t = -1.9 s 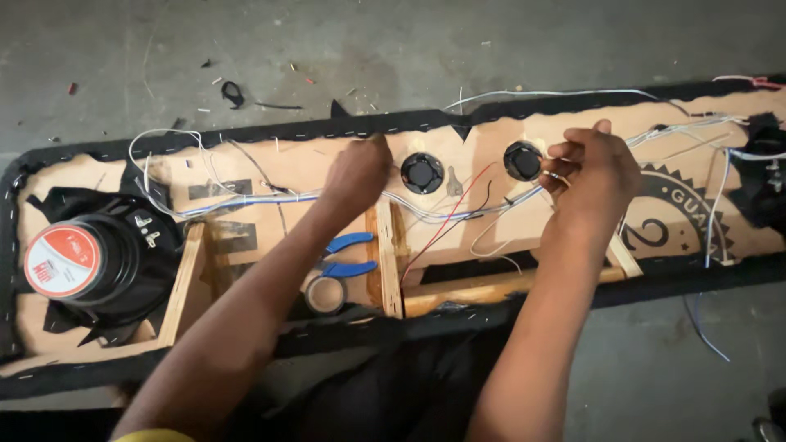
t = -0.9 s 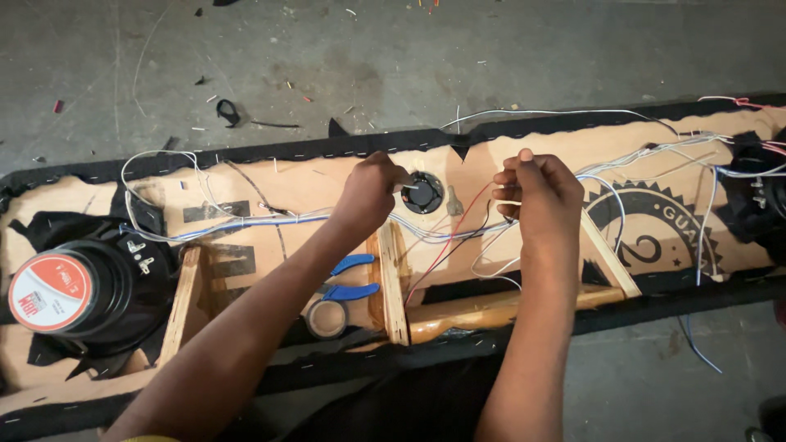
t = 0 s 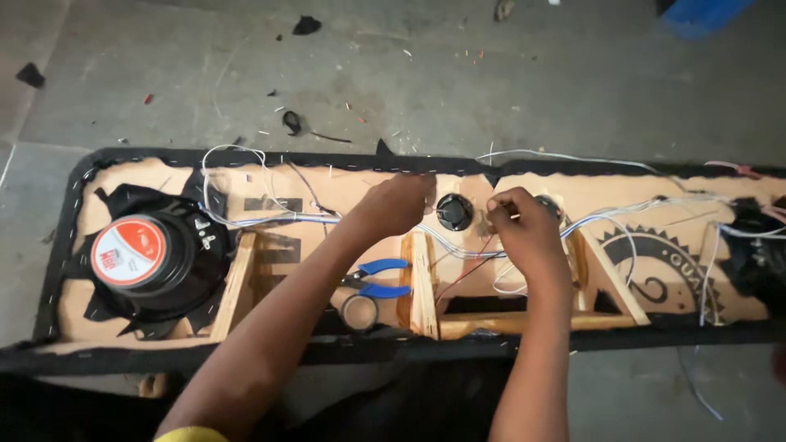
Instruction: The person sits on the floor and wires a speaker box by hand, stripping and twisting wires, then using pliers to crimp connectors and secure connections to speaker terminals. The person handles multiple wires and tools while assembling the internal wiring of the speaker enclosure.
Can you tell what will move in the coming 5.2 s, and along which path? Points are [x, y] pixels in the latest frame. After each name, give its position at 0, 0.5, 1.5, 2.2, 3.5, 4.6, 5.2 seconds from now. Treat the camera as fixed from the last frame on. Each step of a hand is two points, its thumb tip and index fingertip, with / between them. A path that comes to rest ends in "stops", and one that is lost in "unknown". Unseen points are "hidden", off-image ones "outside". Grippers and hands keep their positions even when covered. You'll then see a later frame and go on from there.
bundle of blue and white wires: [322, 219] [322, 219] [328, 228] [323, 227] [284, 223] [291, 227] [280, 229]
thin white wire: [485, 227] [416, 224] [364, 224] [365, 228] hidden hidden hidden
left hand: [423, 199]/[431, 192] [204, 200]/[210, 194] [177, 161]/[172, 160] [244, 220]/[246, 216] [261, 224]/[263, 213] [266, 223]/[272, 219] [207, 160]/[209, 153]
right hand: [492, 205]/[493, 204] [422, 205]/[423, 195] [363, 229]/[377, 225] [370, 229]/[380, 223] [297, 236]/[295, 220] [293, 238]/[302, 228] [290, 237]/[293, 223]

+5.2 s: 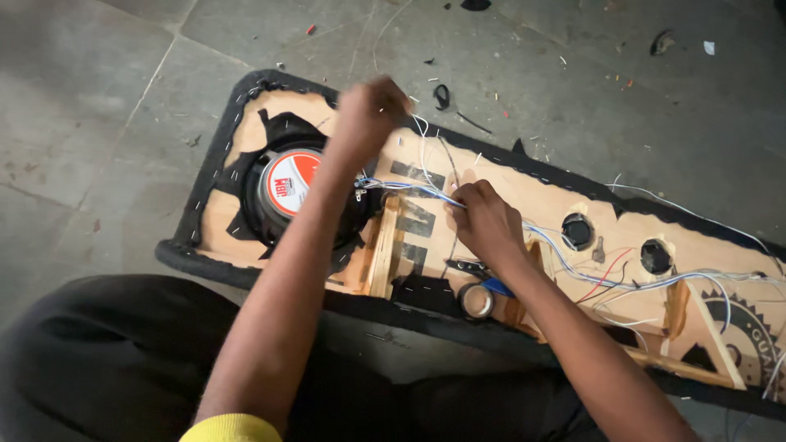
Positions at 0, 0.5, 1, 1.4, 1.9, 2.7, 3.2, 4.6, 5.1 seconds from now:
bundle of blue and white wires: [447, 199] [450, 194] [446, 195] [450, 195] [449, 191] [431, 188] [451, 196] [466, 199] [457, 196]
left hand: [399, 110]/[403, 104] [385, 149]/[365, 130] [371, 122]/[372, 126] [368, 123]/[367, 127] [367, 122]/[368, 127] [377, 129]/[379, 130] [382, 128]/[383, 120] [371, 125]/[373, 123] [351, 159]/[352, 147]
right hand: [451, 209]/[457, 197] [453, 207]/[466, 185] [448, 206]/[457, 179] [462, 208]/[460, 193] [453, 196]/[463, 192] [446, 196]/[440, 179] [361, 201]/[363, 169] [390, 171]/[389, 164] [375, 184]/[370, 174]

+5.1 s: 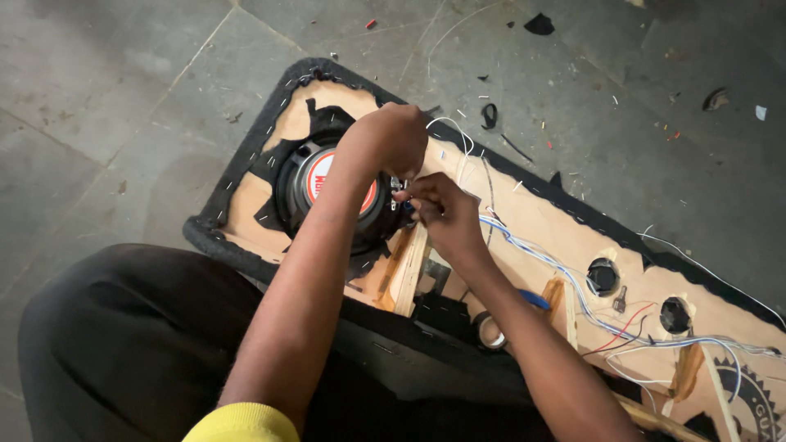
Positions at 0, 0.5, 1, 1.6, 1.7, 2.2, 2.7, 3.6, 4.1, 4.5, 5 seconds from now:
bundle of blue and white wires: [497, 226] [495, 222] [512, 239] [533, 225] [528, 227] [526, 223] [523, 222] [555, 225] [570, 235] [570, 237] [573, 231]
thin white wire: hidden hidden hidden hidden hidden [596, 263] [596, 261] [633, 264] [657, 269] [661, 267] [619, 262]
left hand: [392, 170]/[395, 158] [397, 182]/[395, 174] [474, 167]/[476, 143] [583, 271]/[580, 259] [579, 269]/[590, 251] [565, 257]/[583, 260] [561, 251]/[578, 249] [588, 252]/[597, 250] [593, 242]/[599, 244] [607, 248]/[608, 246] [592, 243]/[593, 245]
right hand: [415, 200]/[412, 190] [409, 210]/[403, 200] [533, 174]/[537, 162] [720, 261]/[725, 258] [642, 265]/[646, 255] [617, 277]/[615, 255] [618, 276]/[615, 265] outside outside outside [664, 262]/[664, 258]

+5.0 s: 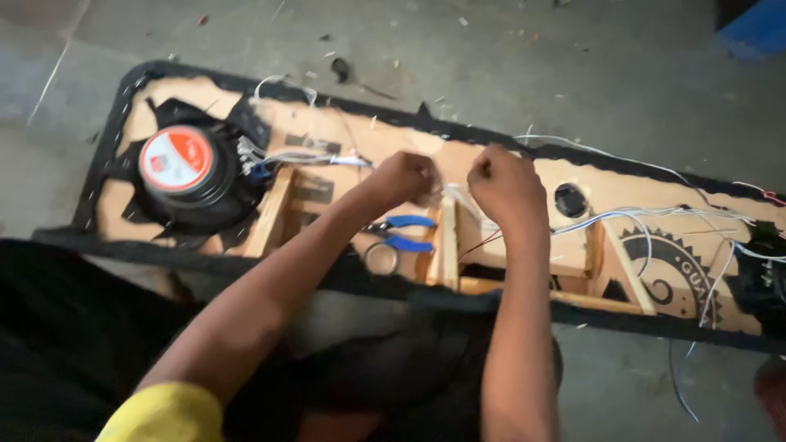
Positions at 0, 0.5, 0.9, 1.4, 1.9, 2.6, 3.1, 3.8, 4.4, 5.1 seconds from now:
blue-handled wire stripper pliers: [398, 232] [383, 254] [543, 164] [538, 164] [479, 193] [477, 187] [479, 189] [480, 190] [478, 189] [495, 171]
thin white wire: [454, 190] [452, 192] [458, 188] [457, 180] [462, 173] [459, 175] [462, 175] [465, 176] [462, 180] [478, 179]
left hand: [431, 181]/[436, 183] [416, 150]/[417, 145] [419, 139]/[421, 139] [441, 157]/[452, 162] [453, 162]/[458, 162] [452, 164]/[456, 164] [457, 168]/[458, 163] [456, 168]/[461, 165] [455, 173]/[459, 170] [474, 171]/[479, 177]
right hand: [479, 175]/[482, 172] [407, 276]/[391, 241] [567, 146]/[541, 138] [527, 159]/[531, 156] [482, 210]/[479, 197] [487, 208]/[481, 200] [485, 206]/[481, 198] [479, 205]/[484, 197] [477, 207]/[482, 199] [484, 189]/[490, 186]

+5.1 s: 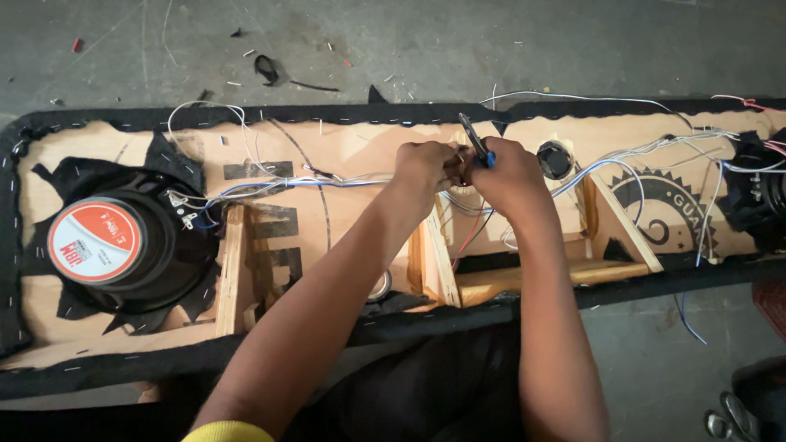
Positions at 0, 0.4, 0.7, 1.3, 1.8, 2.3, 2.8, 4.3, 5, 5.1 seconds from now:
blue-handled wire stripper pliers: [478, 144] [483, 143] [484, 143] [482, 141] [462, 150] [473, 168] [477, 138] [467, 153] [481, 128] [486, 121]
thin white wire: [459, 155] [465, 156] [466, 157] [463, 155] [453, 162] [448, 164] [446, 134] [452, 143] [453, 148] [442, 135]
left hand: [453, 145]/[460, 151] [456, 152]/[455, 164] [463, 152]/[464, 159] [462, 161]/[460, 160] [450, 150]/[447, 159] [434, 141]/[432, 149] [445, 134]/[451, 132] [456, 147]/[447, 149] [466, 140]/[444, 150] [452, 133]/[444, 147]
right hand: [468, 169]/[475, 162] [473, 162]/[475, 158] [468, 163]/[476, 161] [469, 160]/[483, 166] [448, 171]/[465, 169] [461, 175]/[457, 175] [489, 172]/[489, 131] [470, 162]/[475, 150] [475, 148]/[487, 142] [477, 132]/[481, 123]

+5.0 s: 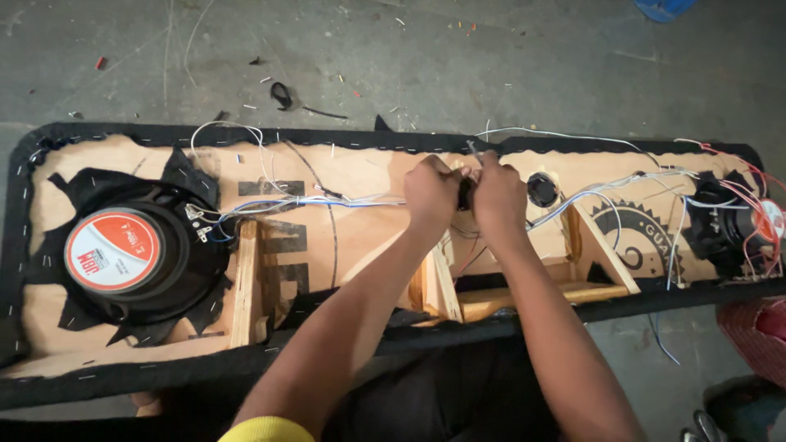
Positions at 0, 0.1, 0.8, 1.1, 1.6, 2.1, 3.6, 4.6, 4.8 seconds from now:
blue-handled wire stripper pliers: [478, 156] [483, 150] [478, 152] [477, 151] [464, 163] [463, 165] [487, 146] [476, 155] [456, 168]
thin white wire: [452, 173] [441, 161] [445, 161] [440, 157] [442, 160] [443, 160] [438, 171] [444, 168] [430, 159]
left hand: [464, 167]/[443, 175] [451, 160]/[443, 172] [450, 162]/[445, 163] [440, 159]/[445, 161] [443, 155]/[450, 160] [444, 156]/[448, 161] [438, 164]/[439, 156] [437, 159]/[439, 158] [426, 157]/[418, 156]
right hand: [472, 174]/[483, 169] [475, 160]/[478, 152] [464, 167]/[469, 174] [476, 167]/[481, 146] [471, 179]/[471, 156] [478, 189]/[472, 159] [474, 149]/[485, 146] [458, 163]/[462, 160] [444, 186]/[448, 182]

